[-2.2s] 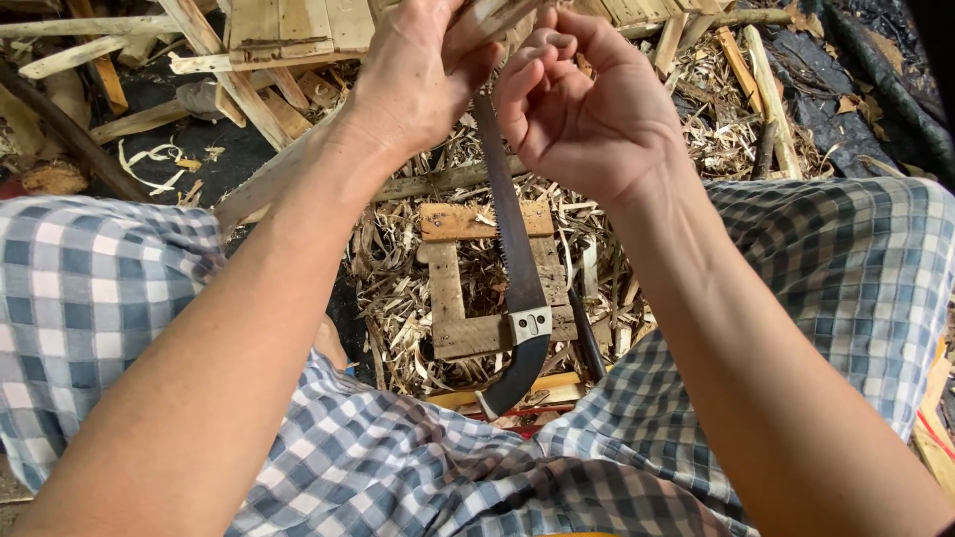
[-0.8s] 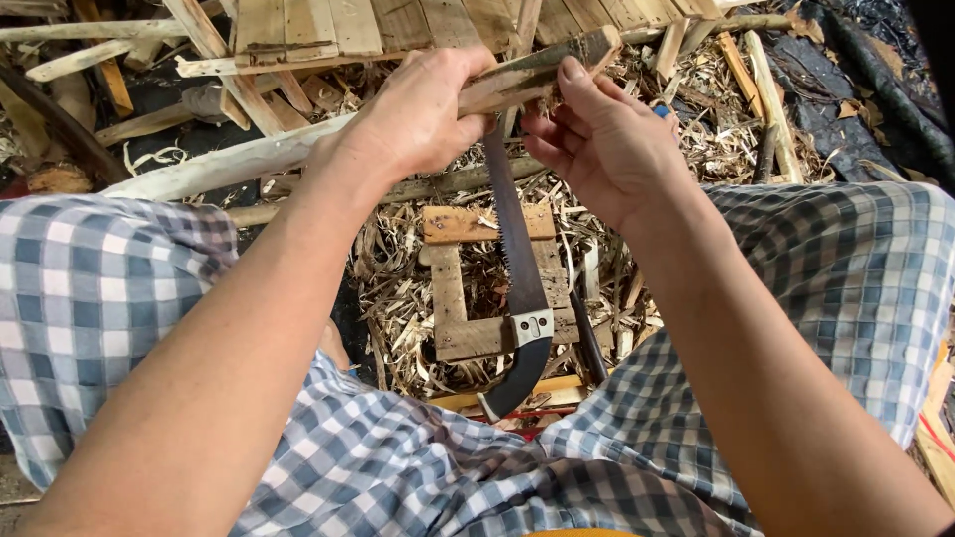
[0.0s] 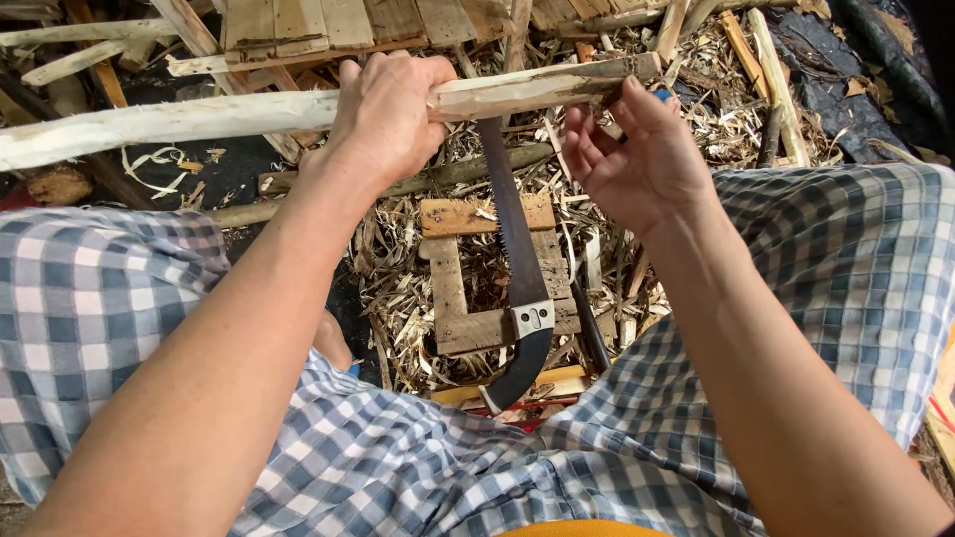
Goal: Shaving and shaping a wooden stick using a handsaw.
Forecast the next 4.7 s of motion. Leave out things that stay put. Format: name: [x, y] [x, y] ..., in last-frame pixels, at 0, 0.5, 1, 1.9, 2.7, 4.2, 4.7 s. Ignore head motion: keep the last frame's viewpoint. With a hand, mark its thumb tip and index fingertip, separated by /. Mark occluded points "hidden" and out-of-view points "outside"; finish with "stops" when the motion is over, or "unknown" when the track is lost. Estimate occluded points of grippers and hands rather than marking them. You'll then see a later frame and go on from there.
peeled pale wooden stick: [298, 110] [305, 107] [302, 100] [251, 37] [241, 185] [280, 252] [289, 251]
handsaw with black handle: [522, 258] [522, 258] [522, 258] [522, 258] [522, 258] [516, 241] [522, 238]
left hand: [424, 129]/[446, 110] [423, 120]/[455, 104] [419, 112]/[459, 101] [437, 118]/[408, 49] [449, 127]/[473, 71] [383, 231]/[377, 224] [400, 245]/[375, 223]
right hand: [629, 81]/[607, 87] [644, 89]/[599, 92] [691, 69]/[597, 102] [663, 102]/[618, 122] [573, 54]/[556, 53] [511, 331]/[547, 293] [524, 319]/[535, 318]

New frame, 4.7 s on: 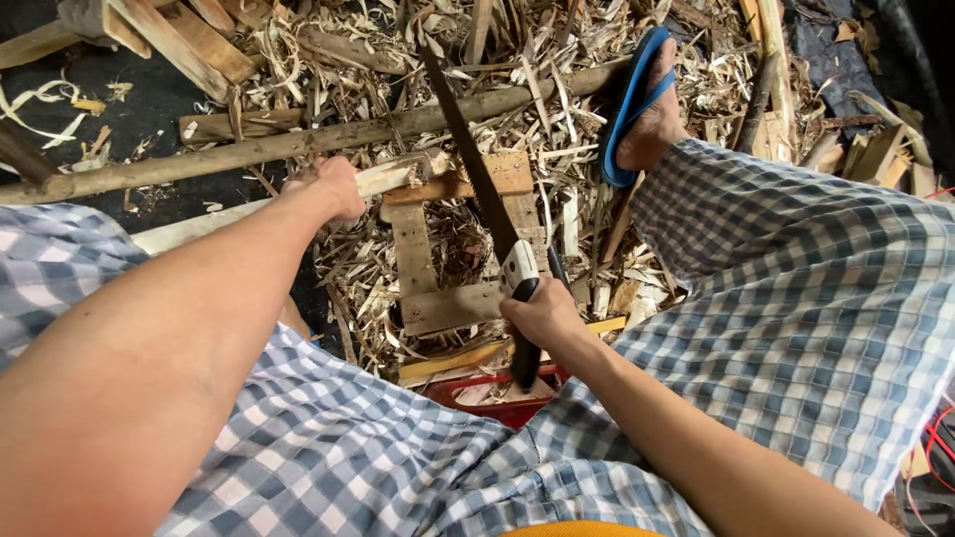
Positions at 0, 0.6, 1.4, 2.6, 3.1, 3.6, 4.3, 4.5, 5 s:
peeled pale wooden stick: [224, 221] [227, 216] [223, 222] [386, 178] [225, 220] [393, 180] stops
handsaw with black handle: [498, 224] [486, 206] [492, 222] [519, 222] [465, 165] [471, 161] [506, 207] [486, 191] [486, 191]
left hand: [357, 210]/[326, 184] [350, 206]/[330, 188] [368, 207]/[346, 180] [369, 198]/[331, 177] [324, 160]/[321, 159] [360, 189]/[344, 186] [369, 209]/[339, 183] [361, 205]/[346, 190] [365, 197]/[345, 186]
right hand: [499, 308]/[510, 304] [504, 270]/[506, 207] [516, 279]/[506, 245] [537, 294]/[522, 216] [491, 216]/[470, 164] [491, 213]/[472, 158] [518, 272]/[501, 205] [507, 247]/[489, 190] [504, 247]/[488, 189]

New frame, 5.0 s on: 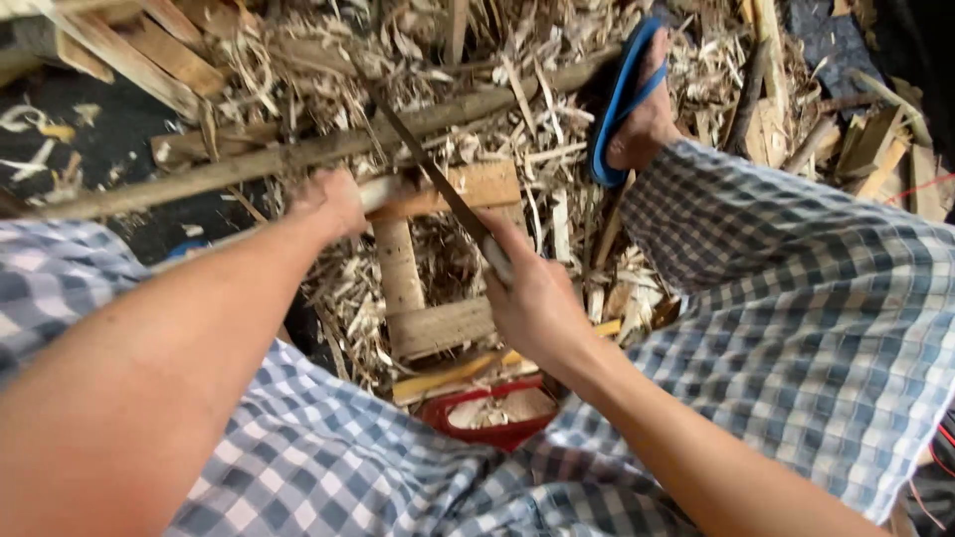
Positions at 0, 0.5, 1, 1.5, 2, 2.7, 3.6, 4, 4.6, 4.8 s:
peeled pale wooden stick: [378, 191] [374, 191] [374, 193] [373, 194] [226, 241] [377, 189] [223, 220] [221, 217] [220, 226] [222, 226]
handsaw with black handle: [472, 224] [489, 260] [503, 268] [487, 224] [481, 250] [483, 234] [480, 263] [475, 252] [474, 235] [457, 219]
left hand: [352, 211]/[331, 199] [345, 224]/[333, 202] [350, 224]/[337, 203] [359, 212]/[335, 205] [338, 235]/[326, 189] [357, 230]/[343, 225] [335, 213]/[312, 195] [344, 212]/[320, 197] [348, 212]/[327, 200] [353, 216]/[333, 204]
right hand: [496, 273]/[476, 210] [517, 322]/[503, 246] [527, 333]/[511, 260] [498, 273]/[490, 207] [507, 307]/[496, 256] [507, 292]/[505, 251] [511, 324]/[486, 240] [502, 306]/[479, 233] [483, 289]/[473, 240] [475, 268]/[462, 233]

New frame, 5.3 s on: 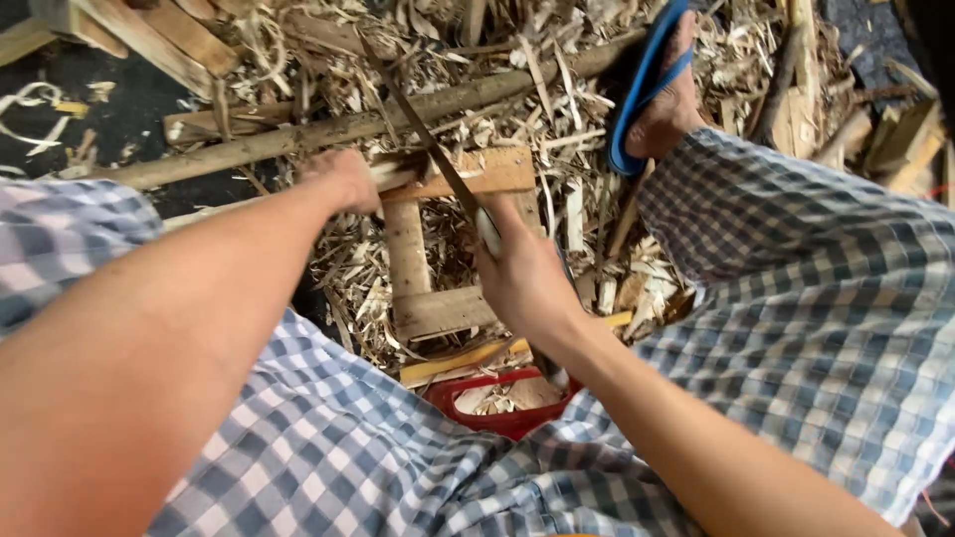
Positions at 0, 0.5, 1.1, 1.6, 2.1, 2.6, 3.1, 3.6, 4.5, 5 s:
peeled pale wooden stick: [224, 209] [223, 204] [220, 205] [218, 202] [219, 198] [217, 201] [207, 200] [222, 199] [329, 192] [331, 197]
handsaw with black handle: [464, 195] [459, 188] [480, 220] [458, 196] [487, 234] [484, 233] [482, 232] [481, 229] [478, 244] [474, 248]
left hand: [355, 193]/[333, 182] [359, 196]/[339, 185] [354, 191]/[335, 183] [359, 194]/[341, 185] [355, 190]/[336, 182] [357, 192]/[336, 184] [354, 188]/[338, 176] [350, 189]/[322, 166] [363, 176]/[351, 165] [351, 163]/[361, 157]
right hand: [484, 248]/[475, 215] [475, 238]/[466, 212] [494, 270]/[486, 237] [474, 253]/[470, 227] [505, 294]/[498, 252] [510, 295]/[509, 245] [507, 289]/[508, 242] [505, 293]/[514, 242] [501, 310]/[504, 263] [500, 315]/[506, 255]

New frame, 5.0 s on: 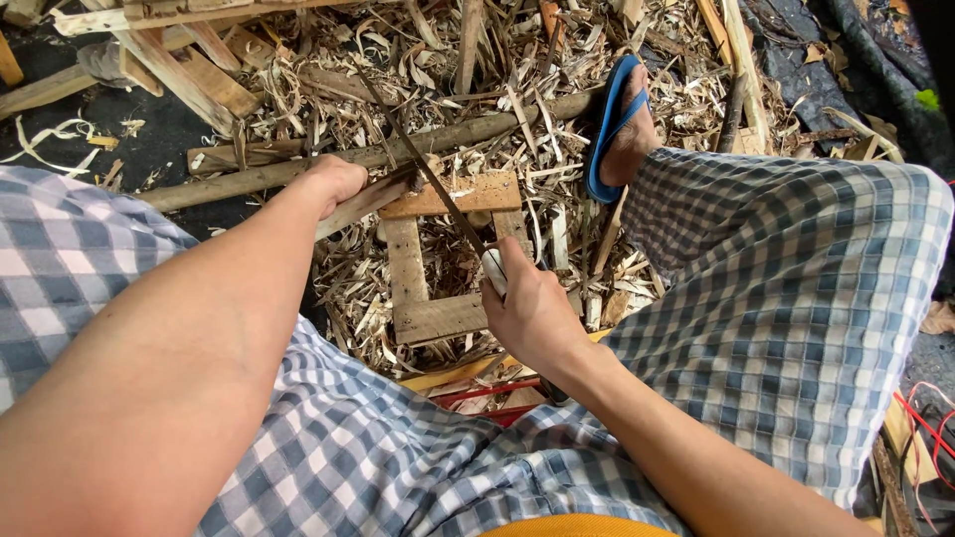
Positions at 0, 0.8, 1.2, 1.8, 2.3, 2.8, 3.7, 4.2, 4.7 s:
peeled pale wooden stick: [340, 216] [357, 211] [364, 205] [361, 206] [354, 209] [350, 209] [372, 201] [334, 227] [334, 227]
left hand: [360, 187]/[369, 182] [368, 186]/[352, 186] [363, 194]/[355, 194] [368, 191]/[354, 183] [374, 193]/[348, 188] [375, 185]/[382, 190] [345, 160]/[352, 171] [280, 137]/[309, 141] [237, 114]/[229, 111]
right hand: [491, 288]/[496, 242] [491, 289]/[496, 256] [486, 288]/[492, 253] [486, 286]/[496, 243] [485, 281]/[492, 246] [490, 281]/[491, 255] [492, 291]/[493, 270] stops

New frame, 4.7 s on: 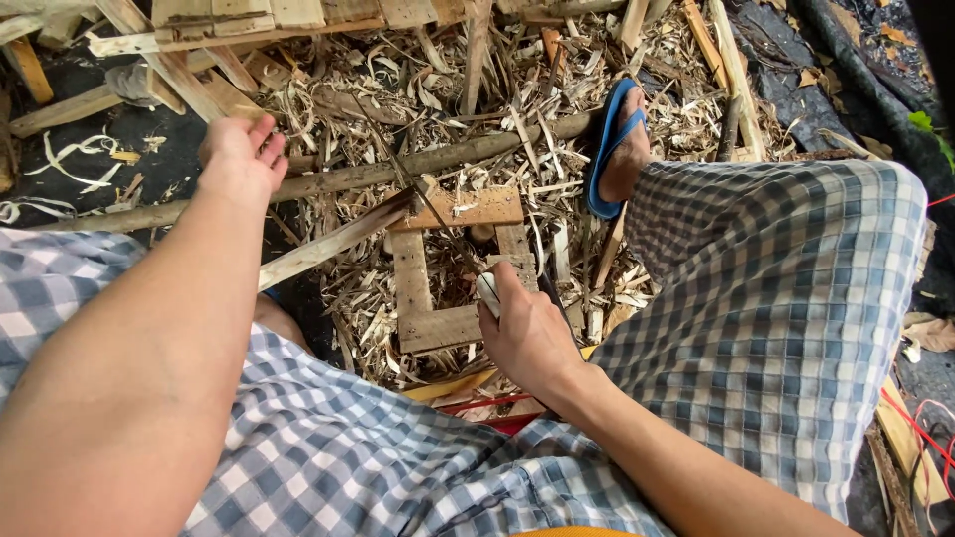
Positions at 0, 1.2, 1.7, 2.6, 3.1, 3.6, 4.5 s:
peeled pale wooden stick: [291, 263] [255, 277] [241, 242] [254, 249] [248, 237] [395, 209] [399, 209]
handsaw with black handle: [466, 255] [462, 246] [469, 243] [472, 232] [474, 229] [495, 211] [467, 207]
left hand: [252, 133]/[245, 130] [343, 254]/[337, 229] [338, 247]/[332, 229] [362, 245]/[354, 224] [374, 236]/[357, 211] [378, 231]/[362, 221] [381, 230]/[363, 219]
right hand: [490, 306]/[493, 284] [486, 297]/[486, 279] [493, 294]/[499, 267] [489, 285]/[501, 255] [487, 278]/[497, 252] [507, 259]/[509, 231] [482, 251]/[484, 230]

